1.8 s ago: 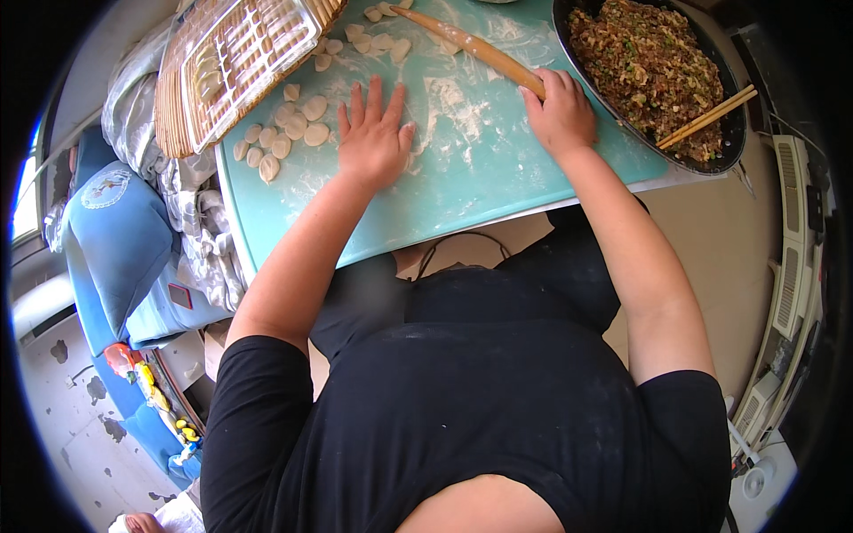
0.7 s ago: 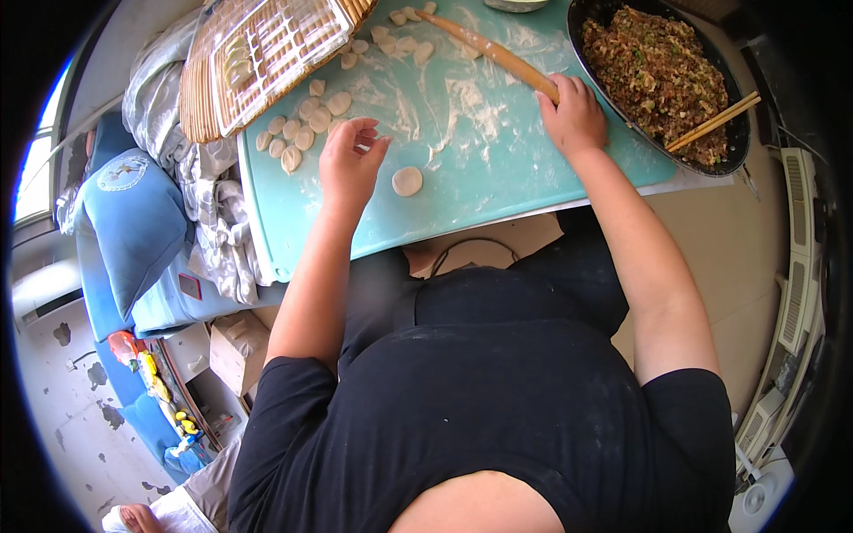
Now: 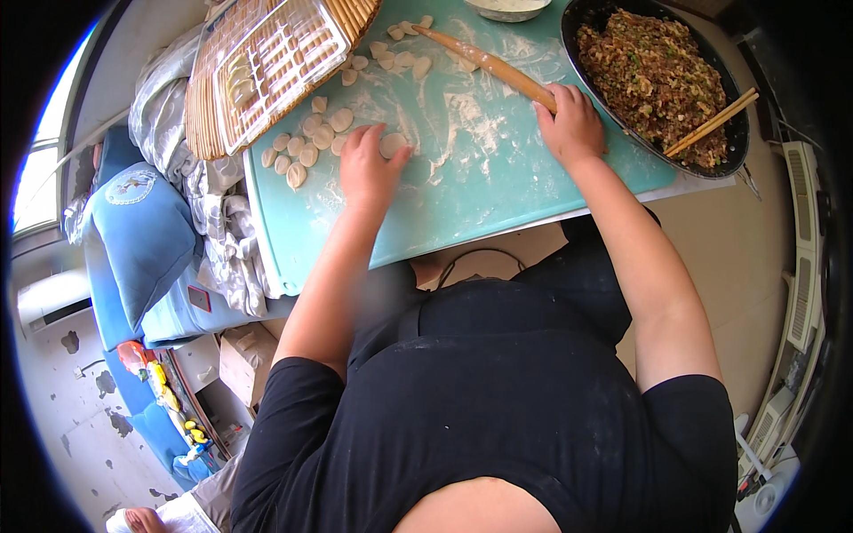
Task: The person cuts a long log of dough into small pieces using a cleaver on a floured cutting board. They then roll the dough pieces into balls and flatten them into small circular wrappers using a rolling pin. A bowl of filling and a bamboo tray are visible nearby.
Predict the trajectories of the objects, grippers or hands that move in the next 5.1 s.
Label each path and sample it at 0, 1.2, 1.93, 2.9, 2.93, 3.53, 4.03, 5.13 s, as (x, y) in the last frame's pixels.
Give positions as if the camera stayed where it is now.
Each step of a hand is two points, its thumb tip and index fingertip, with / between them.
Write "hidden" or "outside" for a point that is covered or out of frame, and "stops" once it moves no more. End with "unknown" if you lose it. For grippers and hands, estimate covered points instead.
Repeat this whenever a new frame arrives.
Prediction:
round dough piece: (393, 145) (330, 178) stops
round dough piece: hidden hidden hidden (444, 148) (443, 150) (439, 161) (436, 166) (423, 171)
left hand: (402, 149)/(384, 130) (432, 120)/(419, 85) (379, 110)/(380, 89) (442, 158)/(438, 139) (439, 161)/(434, 141) (440, 180)/(440, 151) (439, 174)/(438, 152) unknown

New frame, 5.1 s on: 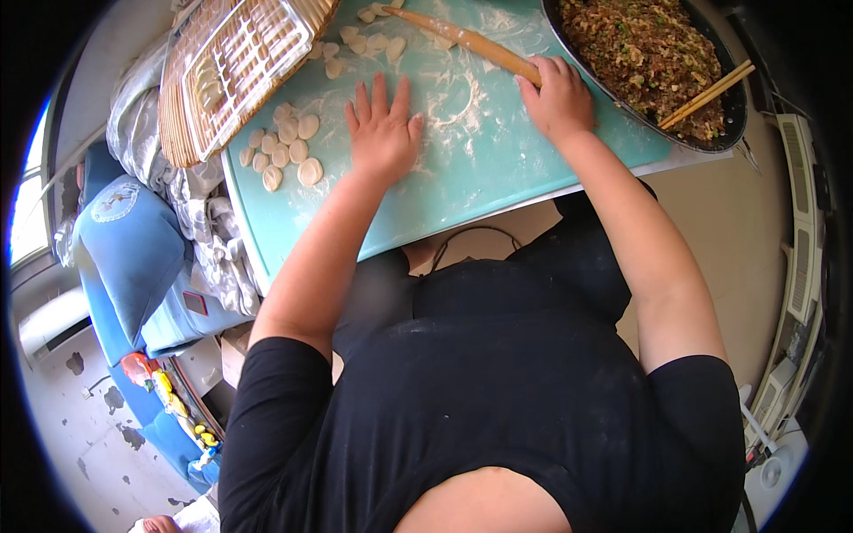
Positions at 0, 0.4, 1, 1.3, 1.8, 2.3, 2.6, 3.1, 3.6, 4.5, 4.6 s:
round dough piece: (405, 155) (400, 157) (412, 167) (386, 156) (385, 152) (381, 153) (382, 164) (382, 179) stops

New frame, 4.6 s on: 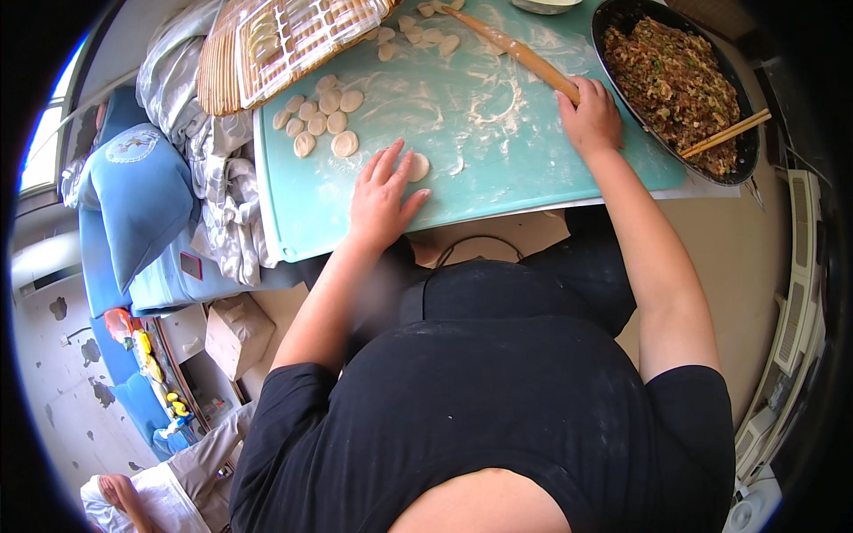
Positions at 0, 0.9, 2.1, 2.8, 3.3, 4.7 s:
round dough piece: (417, 167) (357, 119) stops
round dough piece: hidden hidden hidden (438, 121) (424, 133) (433, 144)
left hand: (420, 191)/(415, 157) (408, 103)/(405, 88) (376, 115)/(366, 85) (439, 132)/(446, 113) (432, 141)/(418, 117) (437, 155)/(434, 130)

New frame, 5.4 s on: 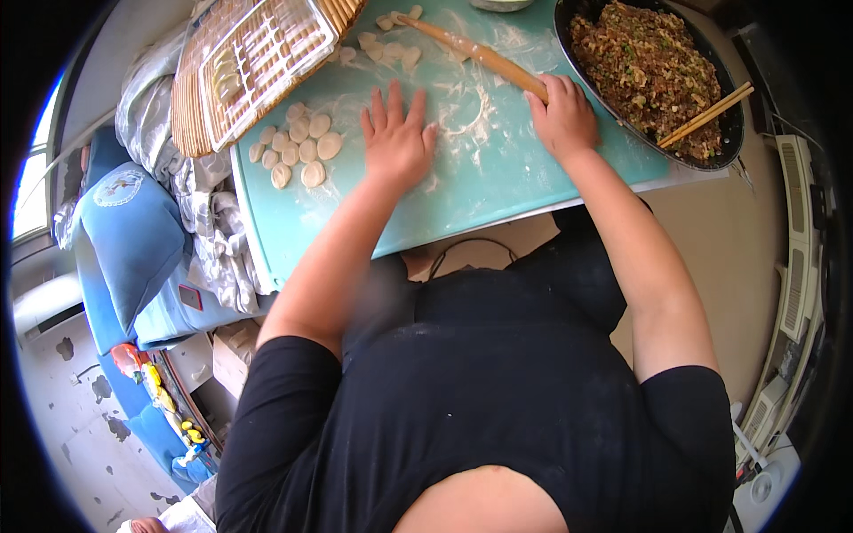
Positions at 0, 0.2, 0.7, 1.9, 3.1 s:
round dough piece: (418, 166) (421, 167) (427, 171) (447, 146) hidden
left hand: (432, 126)/(419, 92) (431, 124)/(419, 90) (419, 163)/(408, 151) (448, 161)/(451, 138) (469, 188)/(452, 132)

